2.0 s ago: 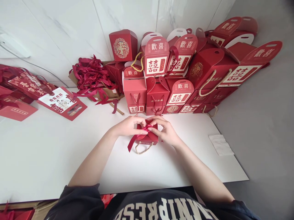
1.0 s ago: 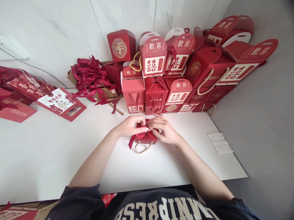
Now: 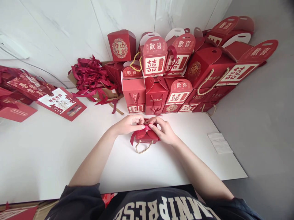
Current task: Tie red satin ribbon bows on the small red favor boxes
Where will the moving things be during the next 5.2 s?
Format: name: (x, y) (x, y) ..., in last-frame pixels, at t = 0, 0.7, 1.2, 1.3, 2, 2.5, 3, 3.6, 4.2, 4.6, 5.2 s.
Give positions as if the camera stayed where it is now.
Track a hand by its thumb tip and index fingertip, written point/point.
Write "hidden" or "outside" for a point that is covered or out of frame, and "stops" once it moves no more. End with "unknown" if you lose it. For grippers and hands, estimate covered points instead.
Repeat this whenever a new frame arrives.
left hand: (146, 127)/(142, 127) (148, 131)/(144, 128) (144, 128)/(148, 128) (144, 128)/(147, 129) (144, 128)/(145, 131) (144, 127)/(139, 130) (145, 128)/(142, 129) (142, 129)/(143, 132) (137, 133)/(136, 135) (136, 134)/(144, 136) (139, 134)/(141, 134)
right hand: (150, 127)/(150, 127) (151, 129)/(148, 132) (151, 128)/(148, 130) (151, 129)/(149, 131) (149, 129)/(145, 128) (150, 129)/(145, 127) (150, 129)/(147, 129) (150, 132)/(149, 132) (158, 132)/(157, 131) (156, 126)/(151, 125) (152, 129)/(153, 132)

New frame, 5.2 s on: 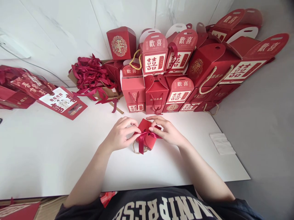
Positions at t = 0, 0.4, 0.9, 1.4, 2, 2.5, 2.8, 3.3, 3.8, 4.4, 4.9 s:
small red favor box with gold rope handle: (147, 136) (146, 138) (145, 138) (144, 137) (144, 136) (143, 137) (142, 134) (142, 132) (142, 134) (142, 136) (144, 135)
red satin ribbon: (147, 133) (146, 135) (145, 135) (143, 135) (143, 133) (141, 135) (140, 130) (139, 128) (141, 130) (143, 133) (145, 132)
left hand: (138, 134)/(140, 134) (141, 130)/(140, 137) (142, 131)/(138, 138) (143, 140)/(134, 137) (137, 129)/(131, 136) (139, 127)/(133, 136) (137, 123)/(132, 133) (136, 123)/(130, 132) (141, 135)/(132, 134) (140, 138)/(135, 130) (138, 145)/(136, 147)
right hand: (151, 129)/(152, 132) (150, 129)/(153, 136) (150, 129)/(153, 137) (151, 128)/(154, 136) (152, 126)/(154, 135) (155, 132)/(159, 144) (153, 138)/(152, 144) (153, 130)/(159, 140) (161, 119)/(158, 123) (150, 131)/(151, 137) (150, 129)/(155, 136)

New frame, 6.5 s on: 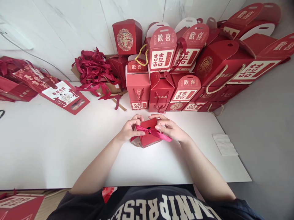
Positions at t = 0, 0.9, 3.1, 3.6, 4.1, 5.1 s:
small red favor box with gold rope handle: (149, 134) (147, 134) (16, 99) stops
red satin ribbon: (149, 131) (146, 130) (2, 92) stops
small red favor box with dark red cord handle: (138, 86) (138, 86) (138, 86) (137, 105) (136, 127) (147, 126)
left hand: (146, 134)/(136, 131) (140, 126)/(132, 131) unknown
right hand: (156, 127)/(161, 134) (163, 129)/(167, 135) (150, 140)/(146, 138) (154, 141)/(148, 139) (158, 131)/(152, 131) (153, 140)/(146, 131)

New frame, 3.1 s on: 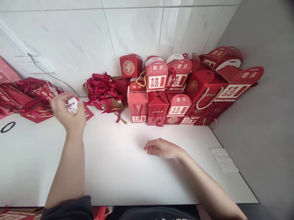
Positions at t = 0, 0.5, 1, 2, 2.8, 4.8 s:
small red favor box with dark red cord handle: (138, 103) (137, 119) (136, 139) (147, 138) (142, 136) (141, 138)
right hand: (150, 152)/(145, 151) (152, 153)/(147, 151) (155, 142)/(150, 142) (152, 153)/(146, 143) (149, 134)/(143, 128) (145, 136)/(139, 129)

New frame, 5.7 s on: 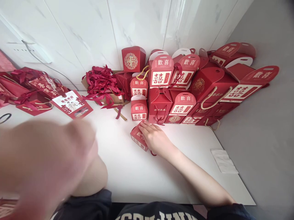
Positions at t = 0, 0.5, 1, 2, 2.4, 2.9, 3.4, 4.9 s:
red satin ribbon: hidden hidden (133, 108) (149, 121) (148, 129) (143, 136) (136, 149) (161, 133)
right hand: (146, 135)/(140, 126) (144, 134)/(139, 126) (144, 134)/(139, 126) (156, 127)/(151, 115) (148, 135)/(143, 137) (147, 153)/(145, 162) (149, 173)/(142, 167) (166, 130)/(172, 137)

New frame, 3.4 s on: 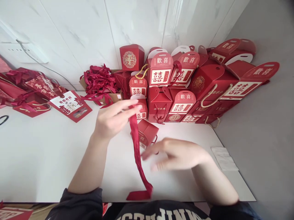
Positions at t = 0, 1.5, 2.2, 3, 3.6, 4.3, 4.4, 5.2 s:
red satin ribbon: (137, 150) (161, 132) (174, 137) (174, 138) (172, 138) (170, 138) (170, 138) (174, 137)
left hand: (133, 113)/(141, 108) (156, 131)/(160, 127) (150, 122)/(150, 126) (152, 126)/(151, 130) (152, 125)/(150, 131) (150, 127)/(150, 130) (150, 125)/(150, 129) (156, 126)/(154, 131)
right hand: (151, 174)/(143, 167) (166, 130)/(173, 136) (162, 127)/(169, 134) (160, 126)/(167, 132) (157, 125)/(164, 131) (158, 133)/(163, 137) (158, 133)/(163, 137) (163, 126)/(169, 131)

